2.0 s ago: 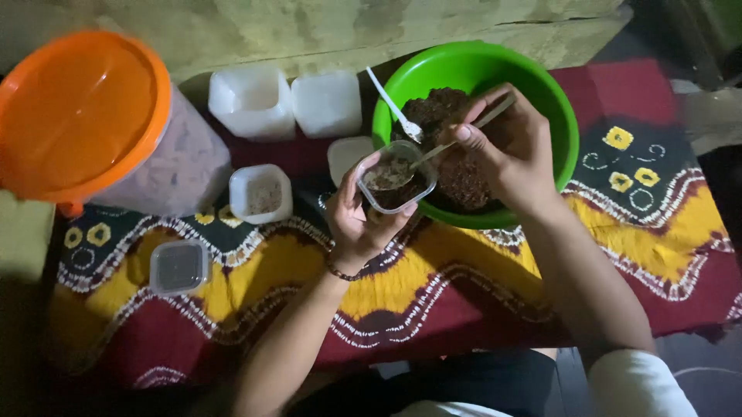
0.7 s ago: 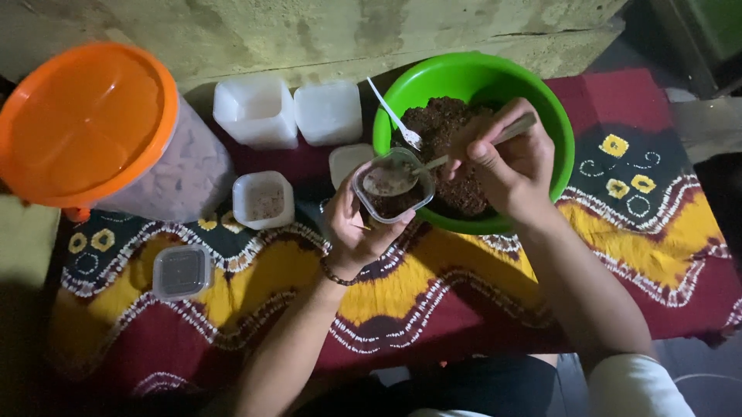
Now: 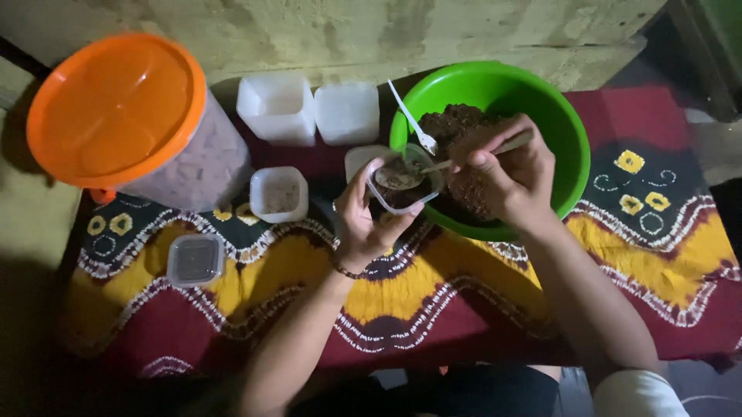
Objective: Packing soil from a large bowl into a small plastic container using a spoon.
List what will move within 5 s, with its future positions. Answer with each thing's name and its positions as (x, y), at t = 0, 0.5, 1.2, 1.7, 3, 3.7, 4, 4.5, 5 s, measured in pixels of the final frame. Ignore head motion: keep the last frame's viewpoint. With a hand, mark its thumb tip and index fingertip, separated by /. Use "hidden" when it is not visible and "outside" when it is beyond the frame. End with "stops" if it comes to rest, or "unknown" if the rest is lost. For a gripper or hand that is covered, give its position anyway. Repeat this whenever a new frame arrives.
small clear plastic container of soil: (405, 181) (406, 180) (411, 182) (413, 180) (421, 198) (417, 195) (411, 193) (415, 194) (407, 184)
metal spoon: (450, 163) (448, 166) (458, 158) (459, 162) (461, 168) (461, 168) (470, 160) (456, 175) (456, 163)
left hand: (430, 205)/(387, 156) (427, 209)/(390, 161) (430, 211)/(399, 158) (430, 207)/(400, 155) (410, 226)/(410, 163) (397, 215)/(419, 168) (392, 216)/(410, 162) (399, 223)/(414, 165) (407, 211)/(392, 159)
right hand: (474, 148)/(482, 150) (468, 153)/(474, 159) (482, 142)/(486, 142) (481, 144)/(481, 145) (480, 133)/(480, 123) (480, 136)/(478, 132) (505, 123)/(501, 120) (482, 141)/(480, 139) (475, 144)/(480, 147)

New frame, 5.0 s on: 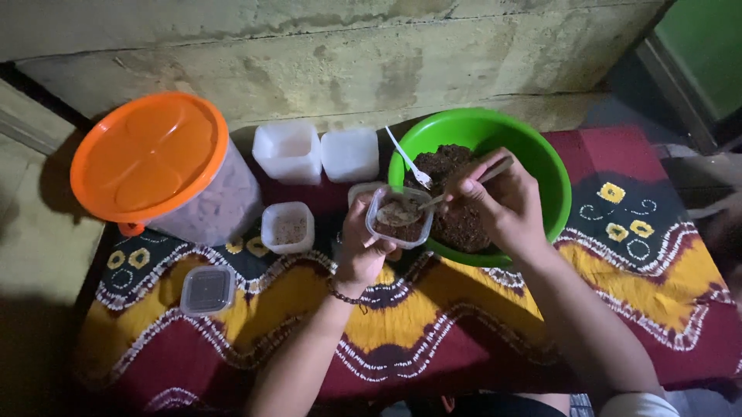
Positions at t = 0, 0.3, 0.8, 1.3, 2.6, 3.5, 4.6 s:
small clear plastic container of soil: (400, 217) (396, 212) (392, 205) (395, 202) (396, 202) (400, 210) (397, 218)
metal spoon: (443, 197) (439, 203) (430, 208) (439, 212) (440, 203) (441, 198) (438, 210)
left hand: (401, 241)/(386, 194) (400, 238)/(381, 192) (404, 227)/(373, 185) (414, 227)/(380, 188) (410, 224)/(377, 187) (407, 237)/(386, 189) (393, 249)/(394, 193)
right hand: (459, 179)/(464, 182) (454, 196)/(460, 196) (433, 212)/(445, 210) (448, 218)/(460, 216) (455, 206)/(462, 207) (452, 190)/(456, 192) (458, 195)/(462, 203)

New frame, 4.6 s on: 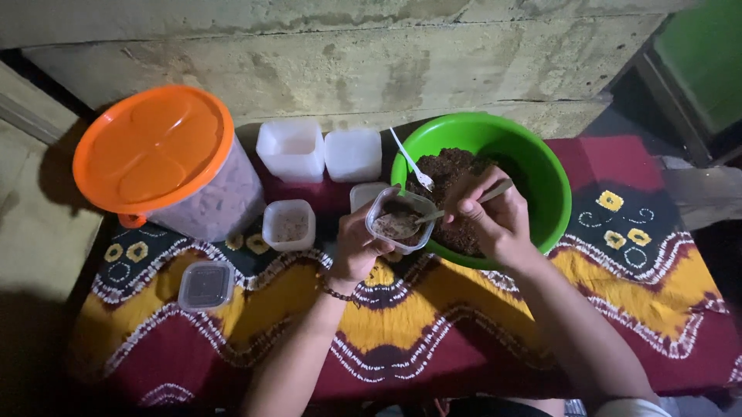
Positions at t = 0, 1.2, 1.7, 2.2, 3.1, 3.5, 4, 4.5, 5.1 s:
small clear plastic container of soil: (401, 219) (403, 237) (399, 229) (398, 219) (385, 208) (413, 230) (400, 286) (412, 296) (412, 296)
metal spoon: (443, 212) (443, 215) (452, 203) (442, 205) (493, 177) (506, 175) (532, 175) (512, 203) (539, 180)
white plastic spoon: (410, 160) (410, 160) (410, 160) (410, 160) (410, 160) (410, 160) (410, 160) (410, 160) (426, 161)
left hand: (398, 249)/(398, 194) (389, 255)/(412, 220) (392, 258)/(408, 212) (400, 248)/(389, 192) (403, 233)/(371, 179) (428, 263)/(415, 201) (428, 321)/(404, 263) (428, 353)/(406, 266) (426, 144)/(413, 142)
right hand: (463, 197)/(467, 205) (466, 181)/(465, 184) (480, 174)/(481, 178) (459, 188)/(462, 189) (517, 141)/(507, 140) (513, 155)/(503, 157) (538, 157)/(527, 155) (521, 186)/(511, 174) (556, 175)/(549, 163)

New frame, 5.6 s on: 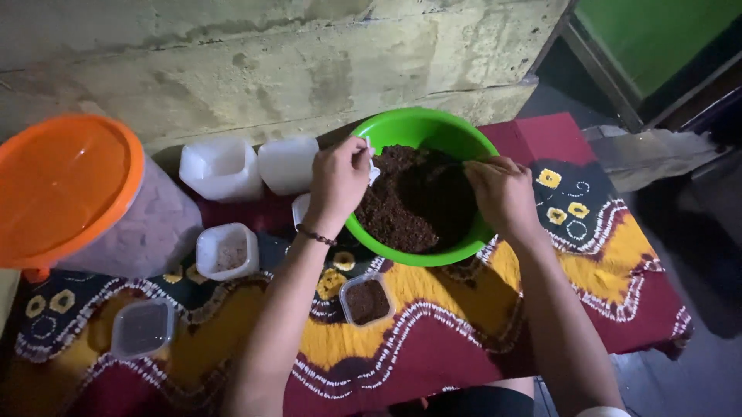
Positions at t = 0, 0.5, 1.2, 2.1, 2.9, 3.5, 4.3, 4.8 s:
metal spoon: (458, 168) (459, 186) (438, 218) (479, 190) (458, 201) (483, 180) stops
white plastic spoon: (370, 160) (383, 164) (396, 198) (371, 158) (397, 176) (372, 174) (351, 174) (351, 174)
left hand: (366, 153)/(370, 152) (387, 154)/(384, 158) (400, 204)/(401, 199) (375, 161)/(373, 161) (394, 166)/(398, 166) (367, 160)/(362, 158) (329, 148)/(293, 129) (396, 306)/(352, 247)
right hand: (472, 171)/(467, 166) (466, 187)/(461, 184) (448, 219)/(449, 220) (487, 170)/(491, 172) (474, 196)/(469, 197) (492, 163)/(491, 166) (505, 159)/(499, 167) (500, 163)/(494, 171)

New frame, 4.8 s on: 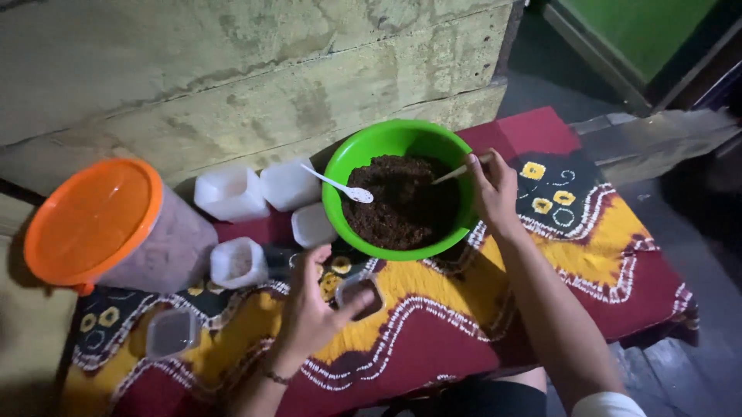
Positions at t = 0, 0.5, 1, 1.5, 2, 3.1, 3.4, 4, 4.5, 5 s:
small clear plastic container of soil: (361, 297) (367, 296) (368, 236) (382, 200) (388, 209) (377, 220) (375, 225) (380, 232) (380, 233) (376, 228)
metal spoon: (452, 174) (458, 173) (460, 173) (464, 165) (441, 176) (424, 196) (423, 205) (419, 219) (407, 217) (415, 215)
left hand: (368, 293)/(333, 245) (385, 314)/(346, 256) (400, 257)/(348, 210) (402, 223)/(368, 184) (407, 229)/(378, 193) (394, 241)/(367, 197) (395, 246)/(359, 202) (398, 252)/(361, 206) (397, 251)/(362, 207) (397, 243)/(355, 205)
right hand: (470, 159)/(466, 166) (477, 155)/(478, 166) (482, 151)/(481, 167) (491, 145)/(488, 150) (472, 156)/(467, 161) (476, 194)/(465, 193) (458, 193)/(451, 194) (449, 195)/(446, 189) (435, 201)/(435, 198) (449, 204)/(447, 199)

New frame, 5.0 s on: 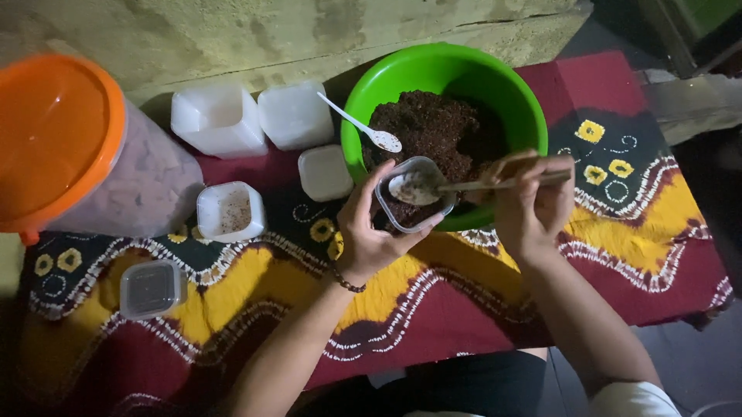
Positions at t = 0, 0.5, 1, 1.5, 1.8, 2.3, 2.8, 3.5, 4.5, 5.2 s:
metal spoon: (473, 185) (467, 188) (458, 200) (466, 184) (470, 183) (465, 183) (464, 187) (467, 186) (468, 183) (468, 191)
left hand: (441, 218)/(395, 163) (440, 215)/(395, 160) (436, 214)/(396, 160) (437, 214)/(390, 146) (440, 218)/(395, 149) (440, 227)/(393, 150) (436, 233)/(395, 155) (423, 237)/(389, 176) (403, 239)/(399, 167) (405, 243)/(400, 170)
right hand: (528, 179)/(519, 170) (522, 183)/(515, 180) (493, 203)/(496, 197) (509, 169)/(505, 169) (517, 169)/(511, 168) (506, 162)/(503, 159) (505, 162)/(504, 157) (503, 164)/(508, 151) (517, 167)/(518, 155) (510, 185)/(508, 181)

